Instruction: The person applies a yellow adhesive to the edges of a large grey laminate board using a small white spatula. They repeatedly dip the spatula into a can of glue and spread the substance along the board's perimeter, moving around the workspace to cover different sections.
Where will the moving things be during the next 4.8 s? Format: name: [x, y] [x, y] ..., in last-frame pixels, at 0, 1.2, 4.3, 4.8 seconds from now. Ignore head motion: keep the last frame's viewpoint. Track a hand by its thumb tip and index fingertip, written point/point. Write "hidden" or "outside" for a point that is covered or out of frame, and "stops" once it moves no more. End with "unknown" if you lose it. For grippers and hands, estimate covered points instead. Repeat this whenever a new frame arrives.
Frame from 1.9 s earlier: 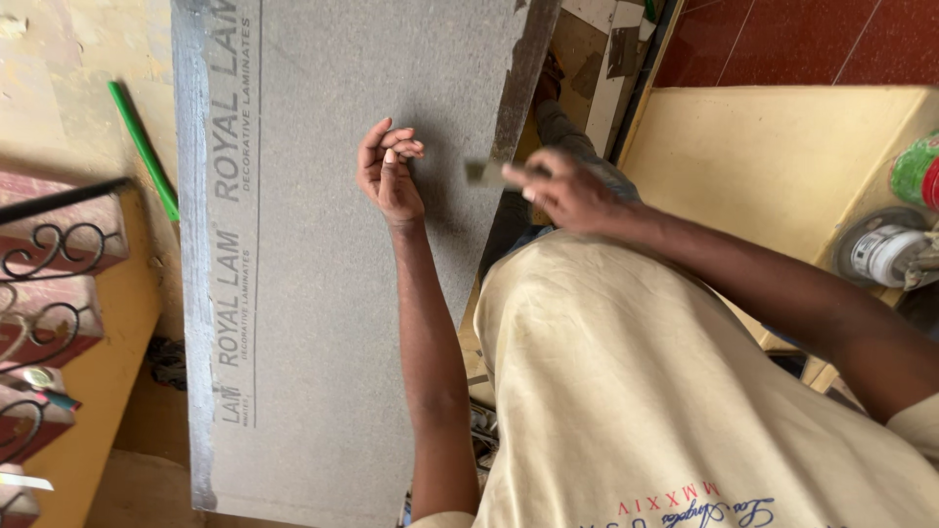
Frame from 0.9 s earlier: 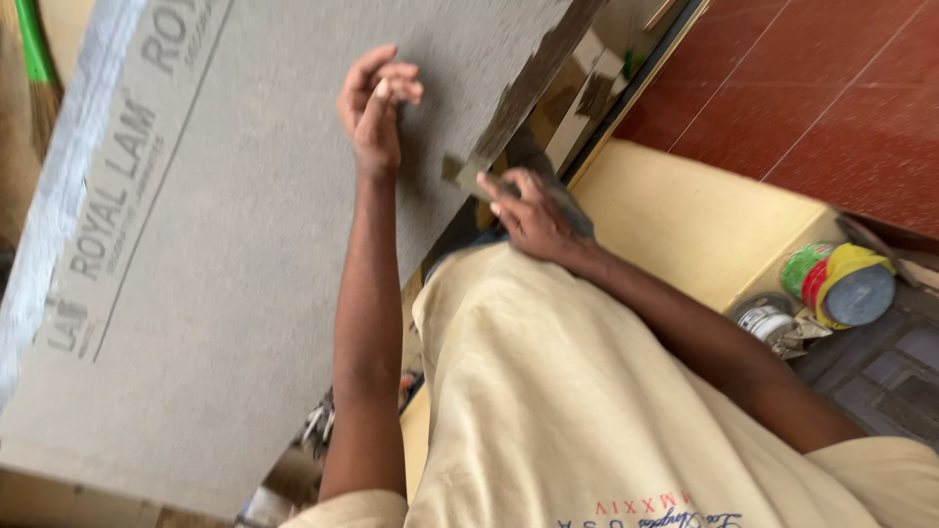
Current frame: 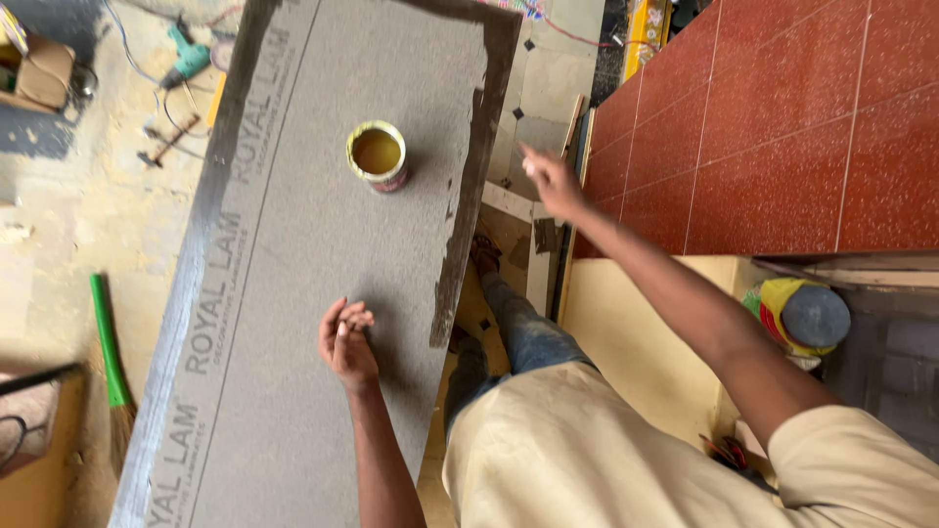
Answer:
white and grey glue spatula strip: [530, 153] [515, 109] hidden [548, 85]
right hand: [533, 173]/[520, 152] [531, 131]/[510, 118] unknown

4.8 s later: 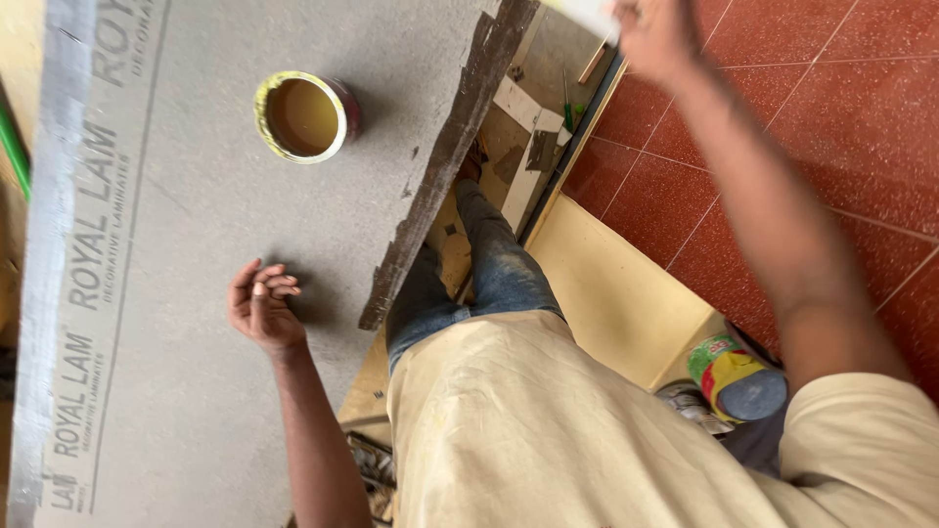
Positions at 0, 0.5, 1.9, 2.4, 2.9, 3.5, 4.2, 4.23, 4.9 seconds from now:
white and grey glue spatula strip: [590, 15] [476, 246] [418, 286] [416, 265] [409, 294] [406, 275] [468, 259] [477, 269] [396, 285]
left hand: [257, 282]/[254, 261] [280, 292]/[282, 272] [287, 318]/[291, 307] [285, 322]/[291, 309] [283, 320]/[288, 308] [291, 321]/[296, 313] outside outside [221, 297]/[216, 284]
right hand: [625, 1]/[616, 2] [482, 260]/[472, 233] [442, 299]/[424, 281] [436, 282]/[413, 271] [421, 309]/[401, 297] [424, 294]/[406, 281] [481, 283]/[474, 280] [474, 287]/[468, 286] [411, 301]/[407, 289]

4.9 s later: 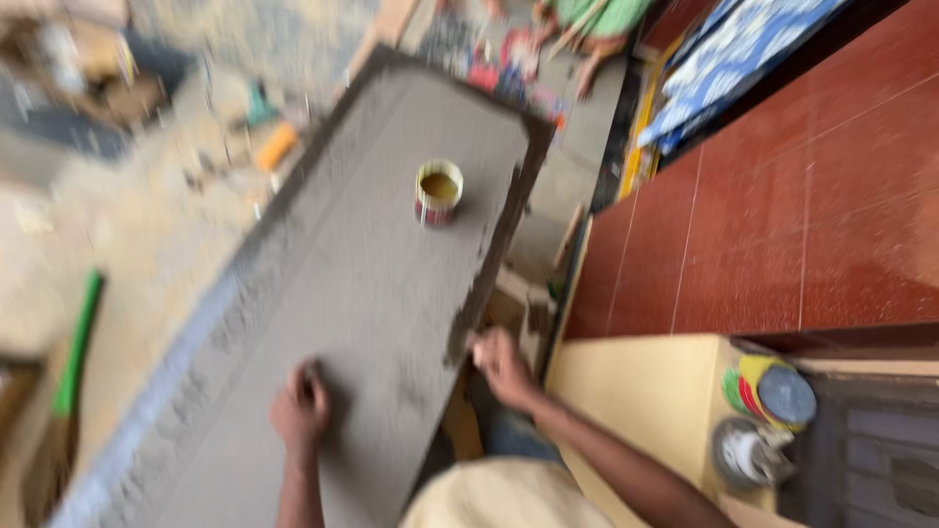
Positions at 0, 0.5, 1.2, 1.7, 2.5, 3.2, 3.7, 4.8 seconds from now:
white and grey glue spatula strip: [472, 342] [467, 375] [505, 336] [554, 320] [597, 299] [519, 164] [464, 170] [492, 189]
left hand: [314, 376]/[312, 365] [316, 380]/[317, 360] [313, 376]/[312, 360] [536, 314]/[556, 297] [100, 151]/[37, 120] [374, 276]/[361, 246] [392, 313]/[373, 281] [391, 316]/[369, 281]
right hand: [483, 358]/[482, 341] [478, 390]/[465, 375] [508, 348]/[506, 329] [560, 334]/[560, 323] [604, 293]/[594, 291] [544, 185]/[526, 136] [496, 165]/[493, 164] [487, 185]/[489, 176]

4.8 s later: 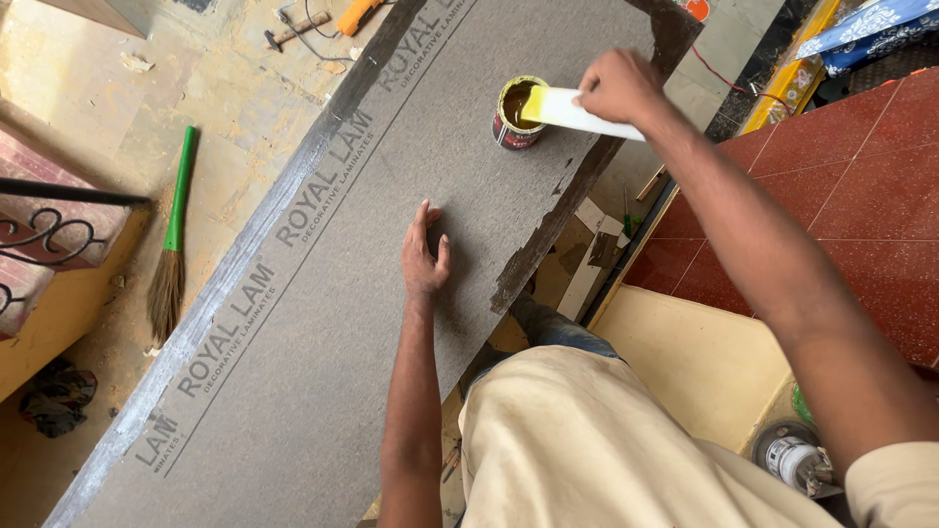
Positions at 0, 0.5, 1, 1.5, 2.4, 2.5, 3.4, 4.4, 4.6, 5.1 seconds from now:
white and grey glue spatula strip: [580, 111] [552, 114] [562, 124] [565, 124] [569, 116] [570, 125] [518, 319] [517, 320] [508, 330] [488, 376]
left hand: [441, 239]/[424, 199] [445, 237]/[429, 199] [441, 241]/[427, 203] [441, 241]/[427, 203] [440, 243]/[427, 204] [441, 243]/[428, 205] [381, 344]/[389, 329] stops
right hand: [575, 105]/[580, 95] [563, 132]/[556, 122] [562, 118]/[557, 117] [580, 108]/[548, 126] [579, 115]/[558, 128] [580, 125]/[562, 130] [516, 343]/[542, 306] [518, 336]/[531, 308] [507, 348]/[521, 323] [490, 391]/[502, 358]

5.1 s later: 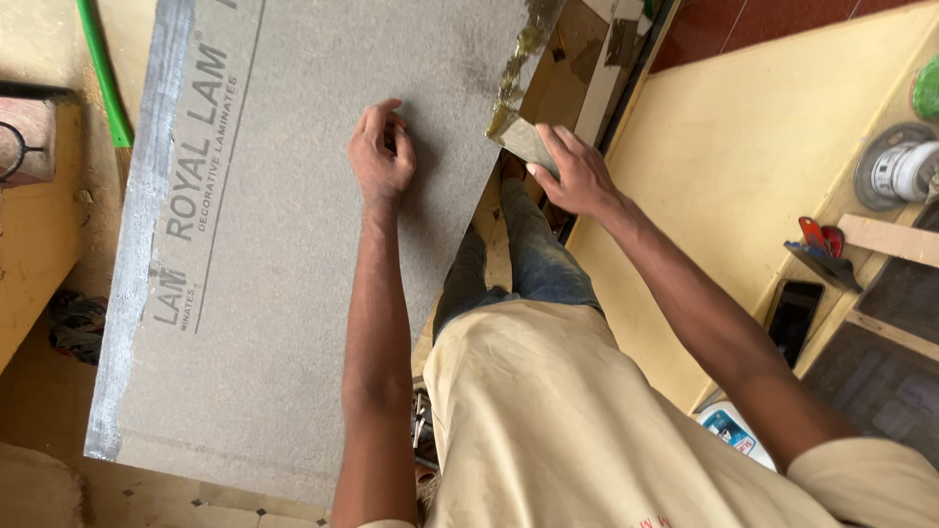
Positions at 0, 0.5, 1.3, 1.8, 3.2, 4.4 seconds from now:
white and grey glue spatula strip: [527, 142] [527, 157] [562, 46] [552, 53] [539, 64] [540, 65]
right hand: [533, 160]/[542, 115] [532, 155]/[526, 173] [592, 75]/[582, 59] [582, 62]/[554, 39] [567, 79]/[540, 65] [570, 91]/[543, 61]

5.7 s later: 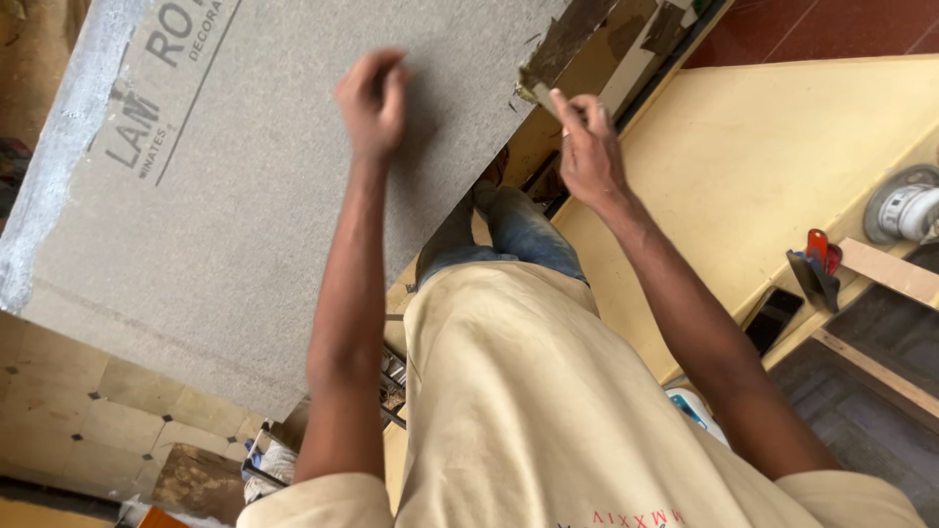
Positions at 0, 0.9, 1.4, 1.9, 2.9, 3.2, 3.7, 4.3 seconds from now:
white and grey glue spatula strip: [546, 98] [507, 133] [525, 106] [501, 148] [458, 167] [484, 160] [471, 188] [471, 182]
left hand: [392, 69]/[402, 55] [349, 134]/[356, 118] [351, 133]/[358, 118] [353, 135]/[360, 122] [332, 164]/[338, 151] [337, 164]/[343, 151] [332, 171]/[339, 156] [296, 243]/[298, 227]
right hand: [569, 129]/[555, 93] [536, 155]/[518, 131] [548, 130]/[532, 105] [523, 170]/[505, 151] [498, 181]/[473, 162] [510, 181]/[495, 158] [494, 215]/[476, 189] [501, 201]/[472, 182]

